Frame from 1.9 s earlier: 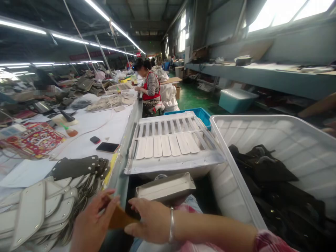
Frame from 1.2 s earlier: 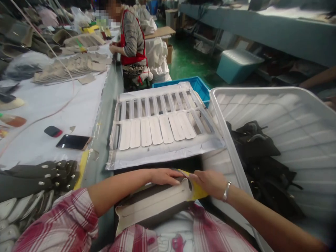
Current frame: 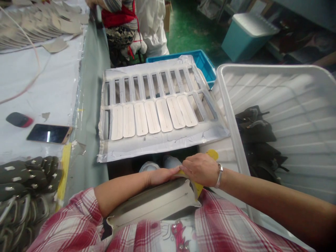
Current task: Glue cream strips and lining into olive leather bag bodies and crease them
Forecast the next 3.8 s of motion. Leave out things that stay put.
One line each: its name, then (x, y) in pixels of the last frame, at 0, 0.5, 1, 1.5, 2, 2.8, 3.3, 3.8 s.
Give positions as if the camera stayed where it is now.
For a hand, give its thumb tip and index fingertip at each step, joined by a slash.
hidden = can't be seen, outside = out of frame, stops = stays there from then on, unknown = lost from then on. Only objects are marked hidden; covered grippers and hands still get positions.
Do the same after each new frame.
yellow creasing tool: (201, 175) (203, 180) (204, 183) (219, 197) (232, 208) (235, 241) (242, 235) (246, 240)
left hand: (178, 165)/(184, 182) (182, 172)/(181, 184) (185, 177)/(191, 183) (186, 182)/(185, 173) (191, 185)/(190, 178) (194, 189)/(194, 183) (192, 184)/(195, 181) (198, 190)/(195, 183)
right hand: (181, 166)/(188, 170) (183, 169)/(190, 174) (185, 171)/(192, 177) (198, 177)/(207, 186) (224, 188)/(221, 203) (232, 234)/(215, 224) (244, 239)/(220, 216) (248, 250)/(220, 216)

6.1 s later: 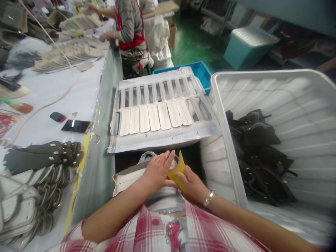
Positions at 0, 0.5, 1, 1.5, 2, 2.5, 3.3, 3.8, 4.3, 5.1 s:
yellow creasing tool: (178, 173) (203, 154) (189, 143) (179, 133) (172, 144) (185, 134) (172, 130) (174, 136) (188, 141) (196, 155)
left hand: (178, 187)/(175, 153) (175, 188)/(174, 159) (173, 186)/(171, 158) (176, 184)/(171, 156) (177, 180)/(172, 156) (176, 183)/(171, 158) (177, 183)/(170, 159) (177, 177)/(171, 157) (174, 184)/(172, 157) (174, 184)/(171, 160)
right hand: (176, 173)/(177, 171) (192, 154)/(193, 152) unknown

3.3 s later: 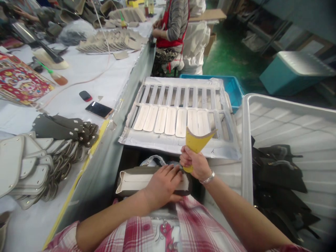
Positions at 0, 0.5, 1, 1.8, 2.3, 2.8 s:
yellow creasing tool: (195, 145) (195, 152) (213, 164) (218, 183) (223, 189) (183, 173)
olive leather bag with cream strip: (151, 181) (152, 180) (149, 182) (149, 184) (150, 183) (146, 190)
left hand: (184, 201)/(182, 173) (186, 195)/(184, 171) (180, 201)/(185, 172) (180, 201)/(184, 175) (180, 202)/(183, 176) (168, 205)/(168, 174)
right hand: (186, 147)/(185, 151) (180, 155)/(178, 158) (198, 159)/(196, 163) (202, 175)/(198, 177) (207, 180)/(202, 182) (178, 170)/(176, 176)

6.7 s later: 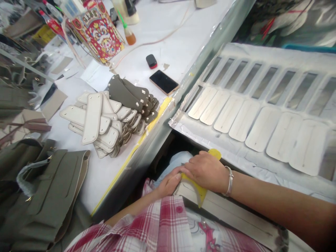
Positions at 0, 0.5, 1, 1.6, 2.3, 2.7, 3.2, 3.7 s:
yellow creasing tool: (202, 182) (211, 195) outside outside (170, 224) (163, 224) (167, 217) (179, 213)
olive leather bag with cream strip: (230, 213) (224, 217) (211, 212) (217, 223) (220, 231) (219, 226) (225, 223) (228, 223)
left hand: (180, 173)/(190, 170) (187, 183)/(192, 172) (180, 179)/(192, 177) (176, 184)/(185, 174) (157, 171)/(182, 177) (155, 170)/(183, 174) (169, 175)/(185, 174) (177, 177)/(187, 177)
right hand: (182, 169)/(188, 171) (193, 175)/(201, 180) outside/(248, 232) outside/(207, 241) (169, 218)/(165, 226) (164, 215)/(157, 222) (168, 215)/(160, 213) (175, 213)/(168, 215)

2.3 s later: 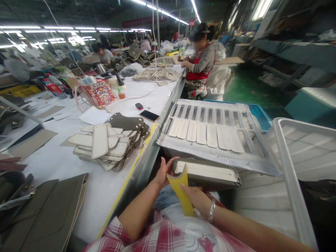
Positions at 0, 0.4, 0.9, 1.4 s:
yellow creasing tool: (181, 190) (176, 190) (178, 184) (184, 177)
left hand: (163, 157)/(179, 158) (161, 158)/(178, 159) (171, 157)/(180, 157) (176, 156)/(181, 159)
right hand: (179, 184)/(178, 197) (176, 182)/(172, 193) (178, 179)/(172, 187) (182, 176)/(177, 185)

